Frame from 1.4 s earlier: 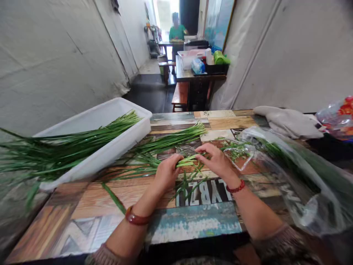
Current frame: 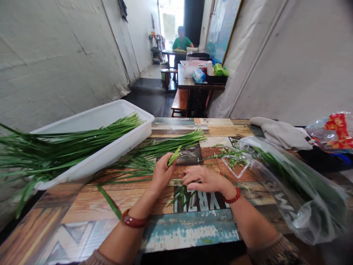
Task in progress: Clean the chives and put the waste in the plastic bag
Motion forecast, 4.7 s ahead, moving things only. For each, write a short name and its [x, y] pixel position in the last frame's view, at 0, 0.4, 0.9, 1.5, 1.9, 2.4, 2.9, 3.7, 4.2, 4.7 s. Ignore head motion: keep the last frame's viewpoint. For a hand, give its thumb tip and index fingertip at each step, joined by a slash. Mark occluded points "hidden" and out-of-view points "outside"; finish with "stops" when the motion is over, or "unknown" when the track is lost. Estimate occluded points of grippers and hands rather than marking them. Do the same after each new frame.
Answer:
left hand: [175, 159]/[177, 160] [176, 162]/[179, 162] [175, 162]/[179, 160] [179, 163]/[184, 158] [178, 169]/[182, 170] stops
right hand: [187, 189]/[183, 189] [202, 149]/[197, 146] [201, 148]/[201, 149] [193, 163]/[192, 167] [198, 154]/[195, 158] [193, 160]/[193, 162] [206, 148]/[202, 154] [194, 155]/[193, 158] [198, 156]/[198, 155] [209, 147]/[206, 152]

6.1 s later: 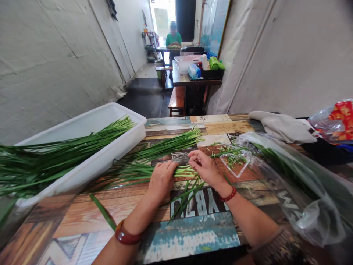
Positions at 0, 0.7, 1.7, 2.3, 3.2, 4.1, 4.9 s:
left hand: [171, 174]/[178, 168] [174, 165]/[174, 170] [174, 171]/[178, 172] [172, 173]/[179, 170] [172, 168]/[174, 168] [172, 174]/[178, 174] [172, 172]/[175, 174]
right hand: [189, 162]/[188, 158] [199, 149]/[195, 147] [194, 159]/[189, 160] [188, 162]/[189, 166] [197, 146]/[197, 146] [193, 156]/[191, 154] [190, 157]/[190, 162]

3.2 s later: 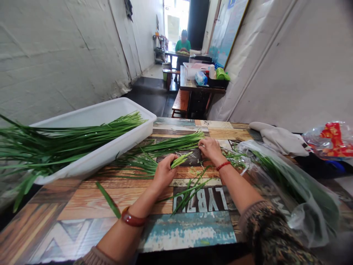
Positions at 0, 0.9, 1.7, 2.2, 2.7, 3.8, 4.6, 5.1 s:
left hand: [177, 164]/[179, 164] [177, 170]/[182, 171] [177, 168]/[180, 170] [175, 170]/[181, 169] [175, 169]/[181, 168] [176, 167]/[182, 168] [175, 168]/[181, 165] [175, 172]/[185, 165]
right hand: [201, 147]/[200, 147] [199, 154]/[196, 153] [196, 155]/[195, 160] [207, 152]/[203, 156] [203, 156]/[200, 154] [194, 167]/[196, 168] [207, 152]/[206, 159] [197, 160]/[197, 163]

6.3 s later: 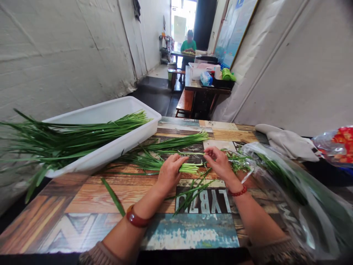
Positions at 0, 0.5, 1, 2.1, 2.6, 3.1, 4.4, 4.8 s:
small bunch of chives: [158, 165] [163, 162] [165, 162] [169, 165] [192, 177] [219, 162] [82, 166] [73, 142]
left hand: [179, 168]/[188, 159] [182, 166]/[187, 164] [180, 167]/[185, 167] [184, 167]/[186, 166] [209, 161]/[207, 160] [128, 154]/[134, 144] [138, 141]/[143, 140] [114, 133]/[114, 125]
right hand: [205, 156]/[205, 153] [201, 163]/[199, 157] [205, 159]/[203, 153] [183, 186]/[186, 156] [225, 149]/[211, 148] [265, 147]/[263, 149] [187, 158]/[183, 152] [186, 162]/[182, 158]

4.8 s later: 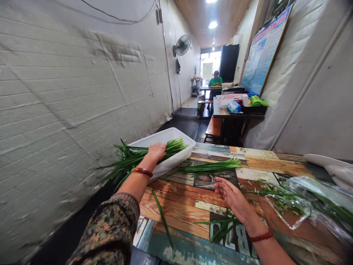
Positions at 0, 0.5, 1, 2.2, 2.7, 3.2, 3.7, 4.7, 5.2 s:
thick bunch of chives: [201, 168] [201, 168] [200, 168] [176, 168] [189, 175] [191, 180] [234, 212] [248, 209] [247, 198]
single broad chive leaf: [163, 218] [163, 218] [163, 218] hidden [220, 208] [234, 210] hidden hidden hidden
left hand: [167, 153]/[166, 147] [205, 160]/[207, 153] [207, 169]/[208, 167] [185, 170]/[188, 165] [196, 178]/[199, 174] [197, 184]/[198, 182] [215, 193]/[215, 185] [247, 178]/[245, 171] [248, 206]/[247, 184]
right hand: [222, 184]/[218, 180] [216, 185]/[212, 184] [235, 187]/[229, 185] unknown

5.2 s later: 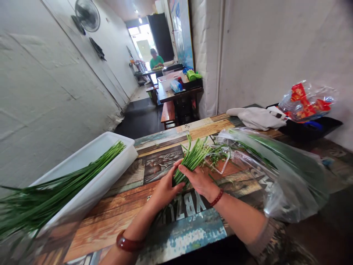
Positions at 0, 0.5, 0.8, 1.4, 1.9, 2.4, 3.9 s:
thick bunch of chives: [176, 180] [149, 180] [147, 185] [145, 183] [140, 186] [144, 185] [144, 185]
left hand: [184, 184]/[182, 164] [151, 185]/[154, 170] [163, 180]/[164, 168] [168, 172]/[172, 167] [169, 175]/[171, 170] [170, 173]/[170, 181] [174, 175]/[173, 182]
right hand: [180, 166]/[177, 165] [194, 154]/[194, 152] [192, 154]/[190, 154] [184, 166]/[183, 166] [179, 169]/[179, 168] [181, 164]/[182, 165] [181, 166]/[182, 168]

